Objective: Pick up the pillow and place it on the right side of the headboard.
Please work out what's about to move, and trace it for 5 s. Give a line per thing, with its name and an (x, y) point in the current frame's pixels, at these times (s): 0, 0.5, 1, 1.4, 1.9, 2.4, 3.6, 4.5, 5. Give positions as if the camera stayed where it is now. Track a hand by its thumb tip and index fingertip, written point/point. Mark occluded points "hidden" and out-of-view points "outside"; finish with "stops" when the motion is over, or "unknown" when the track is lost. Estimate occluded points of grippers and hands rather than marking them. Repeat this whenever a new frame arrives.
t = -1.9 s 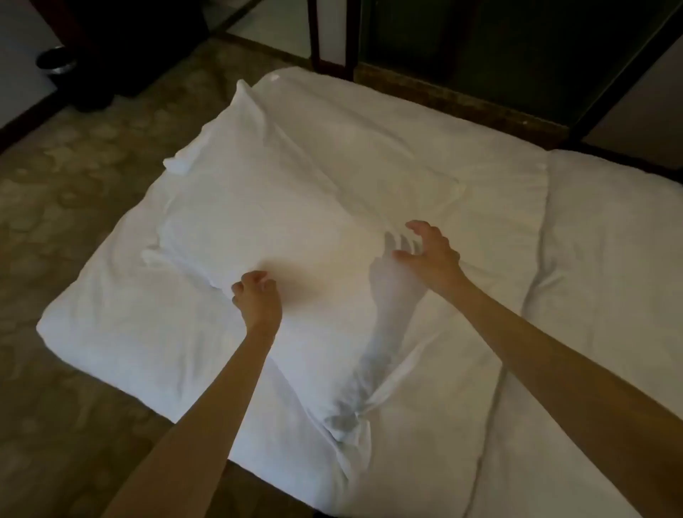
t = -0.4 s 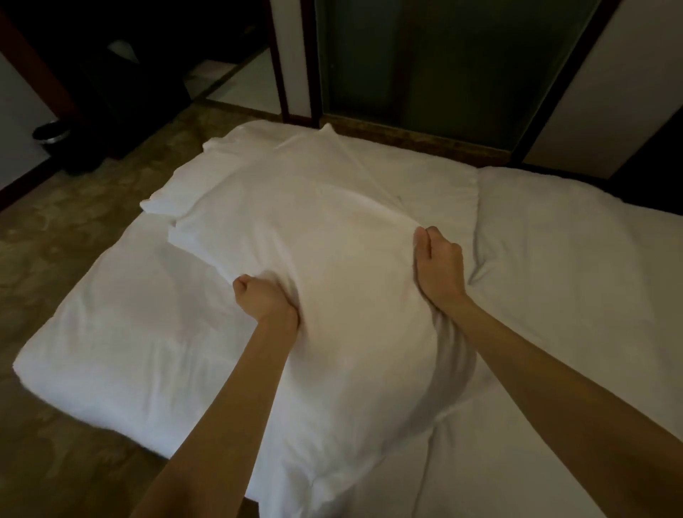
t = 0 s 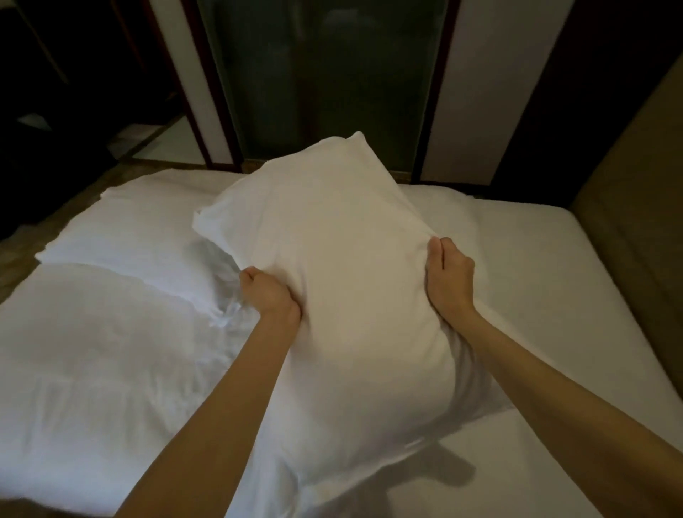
white pillow: (352, 304) (475, 354) (496, 332) (536, 295) (586, 242) (607, 243) (603, 248) (601, 243) (605, 230)
left hand: (256, 271)/(265, 273) (397, 284)/(414, 283) (435, 252)/(438, 249) (483, 221)/(492, 216) (535, 199)/(537, 197) (572, 224)/(568, 224) (541, 243)/(533, 250) (588, 242)/(580, 236) (597, 216)/(594, 213)
right hand: (437, 239)/(431, 263) (607, 303)/(594, 326) (639, 288)/(618, 305) (682, 233)/(671, 252) outside (654, 202)/(659, 206) (659, 216)/(661, 216) (665, 231)/(680, 214) outside

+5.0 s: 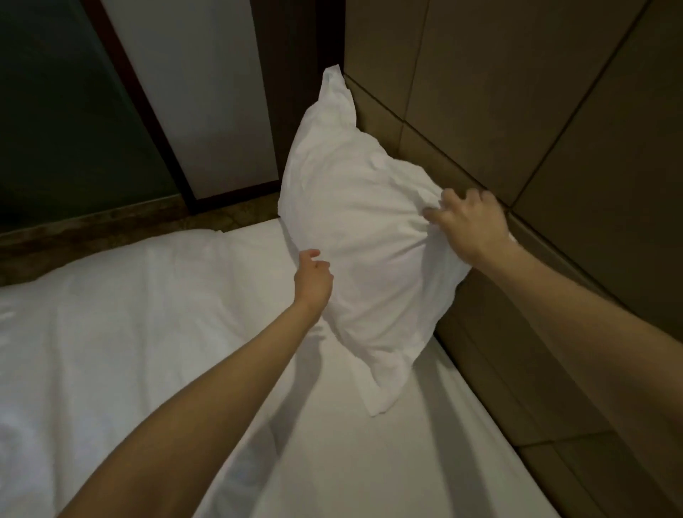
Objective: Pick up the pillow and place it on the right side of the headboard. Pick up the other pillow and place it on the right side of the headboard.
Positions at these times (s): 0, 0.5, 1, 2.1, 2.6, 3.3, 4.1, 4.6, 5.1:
left hand: (319, 263)/(319, 253) (326, 291)/(341, 290) (239, 360)/(275, 358) unknown
right hand: (450, 221)/(432, 211) (472, 276)/(460, 262) (422, 329)/(398, 327) unknown

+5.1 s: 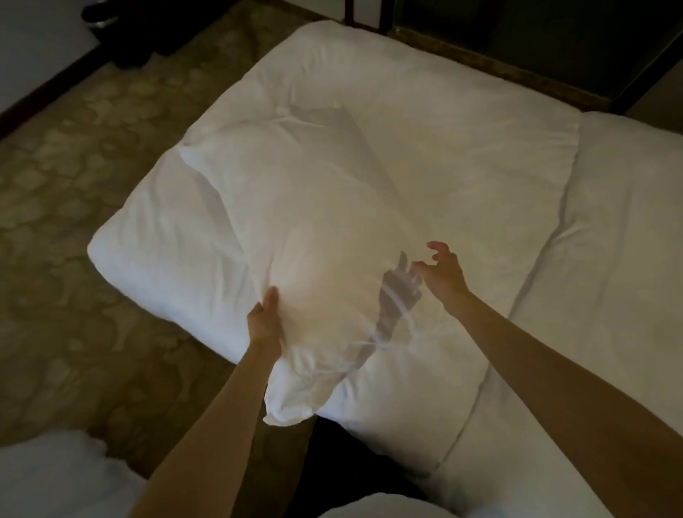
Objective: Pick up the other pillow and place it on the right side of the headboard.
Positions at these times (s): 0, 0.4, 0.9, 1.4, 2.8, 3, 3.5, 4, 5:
white pillow: (309, 246) (303, 254) (306, 244) (319, 261) (655, 455) (646, 446) (654, 439) (648, 437) outside
left hand: (274, 288)/(274, 300) (253, 288)/(254, 304) (244, 225)/(247, 248) (249, 199)/(259, 218) (654, 356)/(616, 359) (609, 359)/(578, 358) outside/(680, 354) (673, 373)/(658, 341) outside
right hand: (413, 263)/(425, 244) (389, 248)/(411, 231) (383, 220)/(408, 233) (406, 205)/(401, 221) outside outside outside outside outside

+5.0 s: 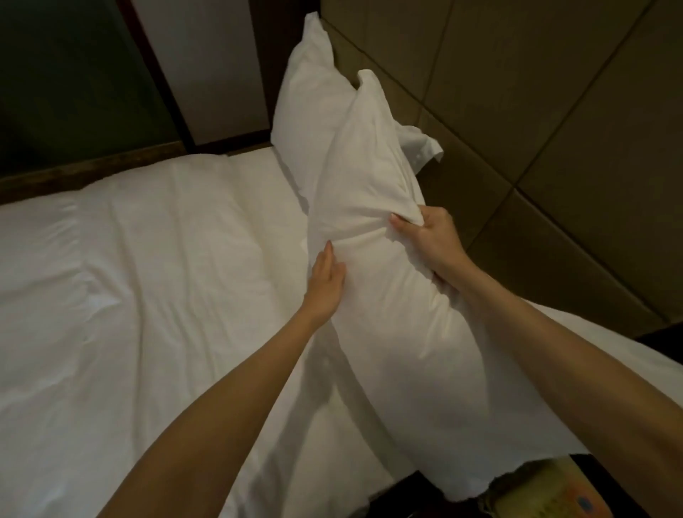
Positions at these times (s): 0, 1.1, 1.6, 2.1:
white pillow: (416, 315) (471, 292) (467, 292) (465, 297)
left hand: (341, 258)/(327, 240) (415, 277)/(402, 258) (378, 273)/(372, 266) (354, 273)/(360, 274)
right hand: (389, 214)/(390, 227) (474, 239)/(491, 244) (456, 262)/(463, 230) (469, 256)/(480, 230)

